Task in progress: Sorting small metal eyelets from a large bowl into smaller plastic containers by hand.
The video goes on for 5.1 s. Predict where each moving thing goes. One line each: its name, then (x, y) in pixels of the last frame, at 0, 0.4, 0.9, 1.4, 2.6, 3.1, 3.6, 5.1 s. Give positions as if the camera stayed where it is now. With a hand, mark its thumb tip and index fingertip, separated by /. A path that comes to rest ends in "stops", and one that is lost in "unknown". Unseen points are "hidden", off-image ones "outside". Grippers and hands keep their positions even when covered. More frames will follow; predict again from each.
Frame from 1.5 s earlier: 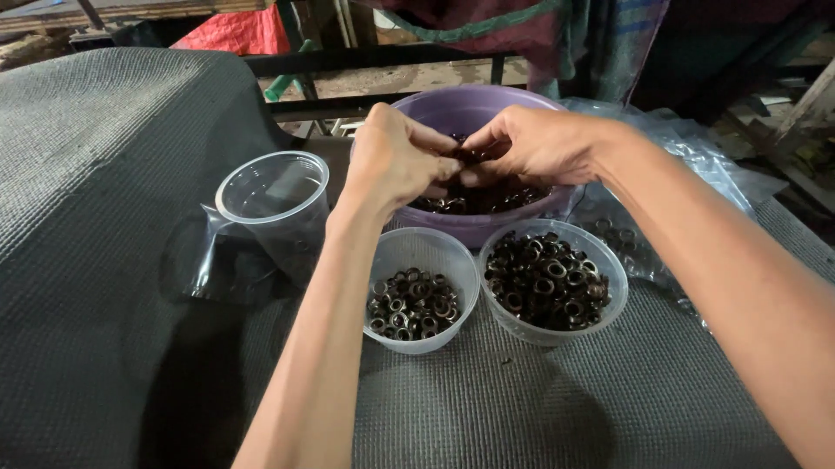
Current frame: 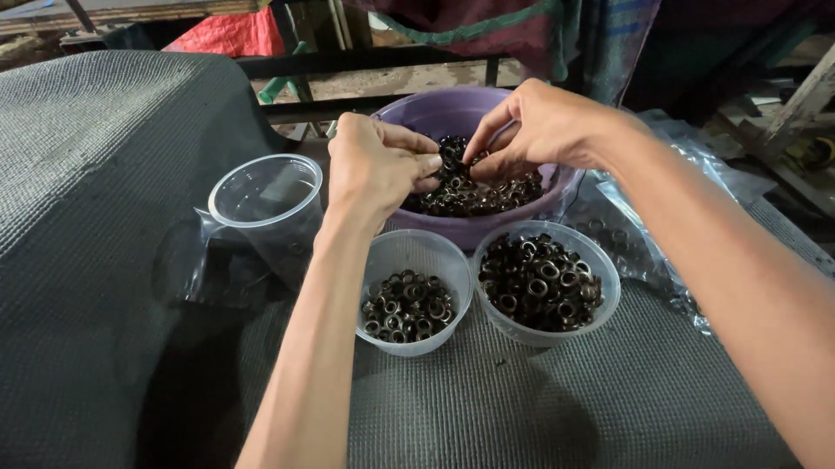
small bunch of dark metal eyelets: hidden hidden (459, 152) (466, 146) (472, 140) (465, 140) (472, 132) (466, 148)
left hand: (444, 161)/(440, 154) (417, 186)/(440, 174) (461, 168)/(448, 149) (457, 143)/(450, 132) (449, 137)/(451, 137) (466, 153)/(459, 137) (464, 143)/(459, 130) (470, 163)/(453, 143)
right hand: (467, 178)/(464, 168) (465, 212)/(457, 204) (466, 160)/(464, 158) (477, 140)/(469, 138) (487, 143)/(476, 123) (474, 141)/(471, 123) (480, 129)/(466, 125) (475, 153)/(463, 147)

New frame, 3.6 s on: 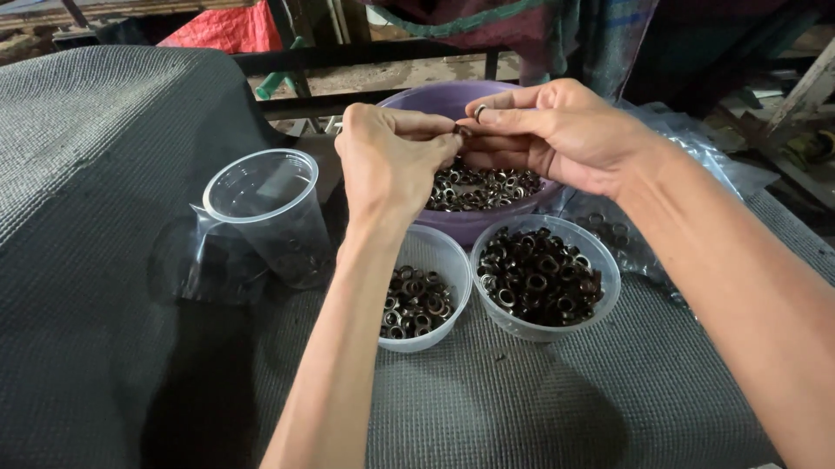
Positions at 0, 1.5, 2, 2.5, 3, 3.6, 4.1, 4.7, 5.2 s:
small bunch of dark metal eyelets: (470, 125) (464, 141) (472, 136) (470, 141) (460, 138) (458, 140) (469, 128) (466, 123) hidden
left hand: (461, 136)/(456, 123) (468, 157)/(451, 136) (452, 142)/(451, 134) (447, 139)/(453, 131) (450, 142)/(446, 133) (459, 150)/(449, 132) (453, 148)/(445, 128) (448, 134)/(450, 129) (461, 129)/(454, 123)
right hand: (478, 122)/(463, 118) (473, 147)/(460, 140) (475, 133)/(464, 125) (475, 133)/(465, 129) (473, 141)/(461, 130) (463, 145)/(454, 143) (471, 130)/(468, 127) (465, 121)/(461, 118) (458, 133)/(453, 137)

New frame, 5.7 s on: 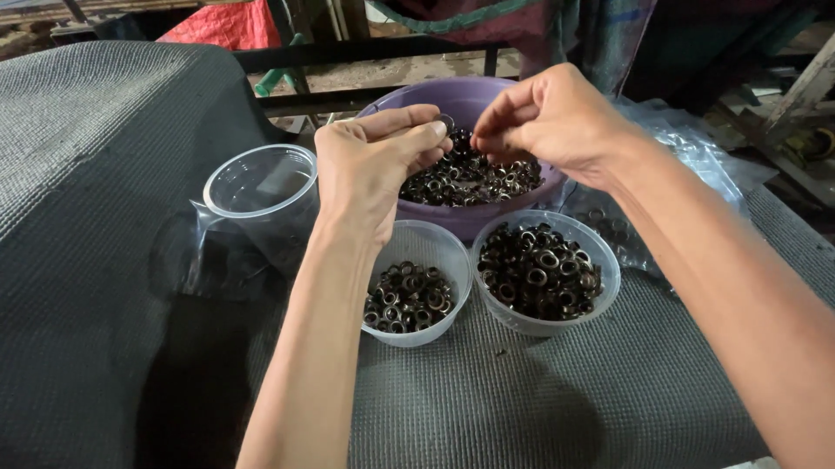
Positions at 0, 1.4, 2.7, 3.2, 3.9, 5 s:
thin silver eyelet ring: (445, 124) (327, 132) hidden hidden hidden hidden
left hand: (448, 126)/(442, 116) (327, 145)/(326, 126) (462, 150)/(449, 146) (438, 156)/(434, 141) (468, 149)/(460, 137) (296, 184)/(272, 188)
right hand: (489, 149)/(475, 139) (476, 168)/(468, 156) (456, 143)/(455, 133) (456, 140)/(463, 126) (467, 142)/(464, 121) (466, 168)/(462, 151)

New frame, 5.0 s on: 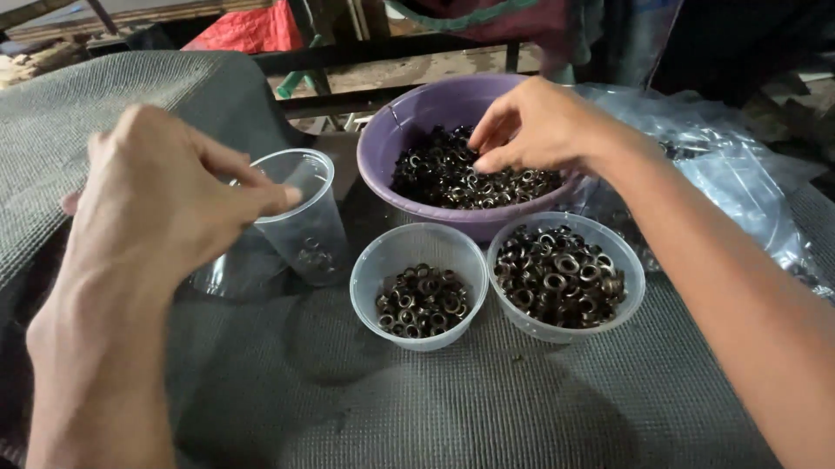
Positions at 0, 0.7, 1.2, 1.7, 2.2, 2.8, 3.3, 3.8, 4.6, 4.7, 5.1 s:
small bunch of dark metal eyelets: hidden (473, 134) (474, 136) (476, 136) (489, 135) (493, 130) (491, 124) (493, 119) (475, 127) stops
left hand: (303, 194)/(279, 197) (456, 150)/(452, 136) (470, 149)/(464, 133) (473, 133)/(470, 131) (466, 136)/(464, 139) (460, 148)/(470, 136) (492, 137)/(485, 121) (471, 129)/(468, 121) (460, 135)/(449, 121) (461, 132)/(450, 118) (471, 134)/(470, 127)
right hand: (477, 171)/(472, 154) (475, 145)/(469, 142) (480, 141)/(470, 132) (480, 139)/(471, 132) (489, 125)/(478, 118) (491, 123)/(479, 120) (493, 107)/(470, 123) (505, 102)/(478, 124) (491, 127)/(488, 114) stops

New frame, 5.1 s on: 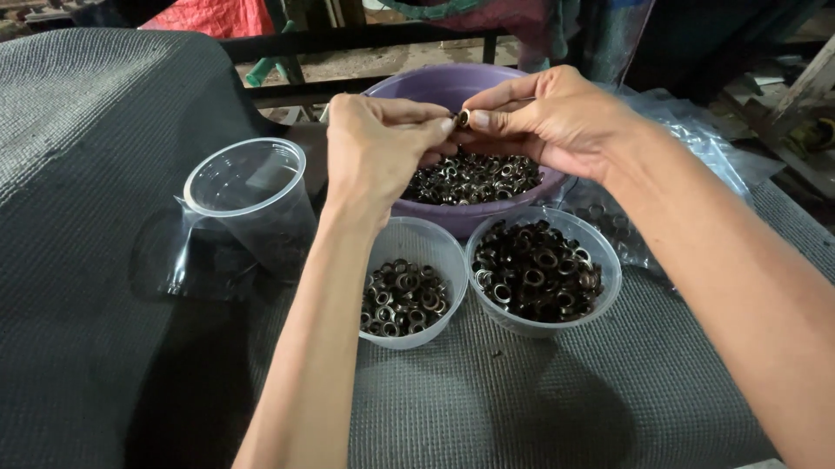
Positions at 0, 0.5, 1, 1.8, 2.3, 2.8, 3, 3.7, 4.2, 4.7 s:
left hand: (455, 124)/(454, 116) (433, 117)/(429, 102) (261, 186)/(258, 177) (383, 142)/(401, 136) (437, 164)/(452, 140) (403, 185)/(423, 165) (402, 184)/(418, 168) (419, 147)/(431, 124) (419, 149)/(423, 147) (442, 150)/(443, 130)
right hand: (475, 124)/(466, 108) (469, 121)/(461, 113) (469, 124)/(471, 108) (426, 201)/(434, 195) (440, 159)/(437, 156) (463, 176)/(450, 166) (450, 173)/(439, 164) (423, 143)/(422, 123) (439, 141)/(445, 141) (440, 132)/(446, 133)

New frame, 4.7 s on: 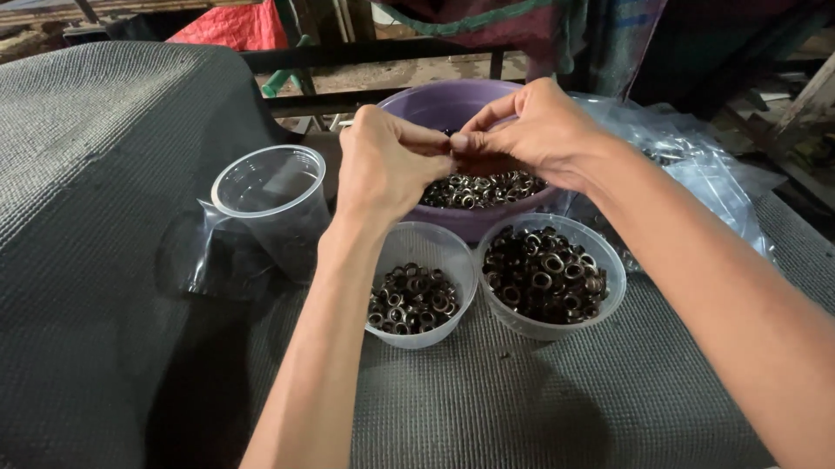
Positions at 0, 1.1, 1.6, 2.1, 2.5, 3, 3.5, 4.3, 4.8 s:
dark metal eyelet: hidden hidden (450, 149) (452, 131) (344, 85) hidden hidden hidden hidden
small bunch of dark metal eyelets: hidden hidden hidden hidden hidden hidden (450, 164) (462, 135) (470, 133)
left hand: (453, 160)/(454, 141) (409, 167)/(422, 148) (440, 158)/(451, 141) (443, 152)/(448, 139) (341, 93)/(344, 88) (292, 190)/(281, 183) (400, 129)/(405, 119) (467, 155)/(446, 131) (450, 143)/(448, 114)
right hand: (451, 143)/(456, 144) (461, 204)/(436, 208) (445, 158)/(454, 146) (455, 134)/(457, 131) (457, 170)/(454, 160) (424, 210)/(409, 189) (457, 166)/(447, 157) (474, 132)/(463, 116) (473, 125)/(468, 115)

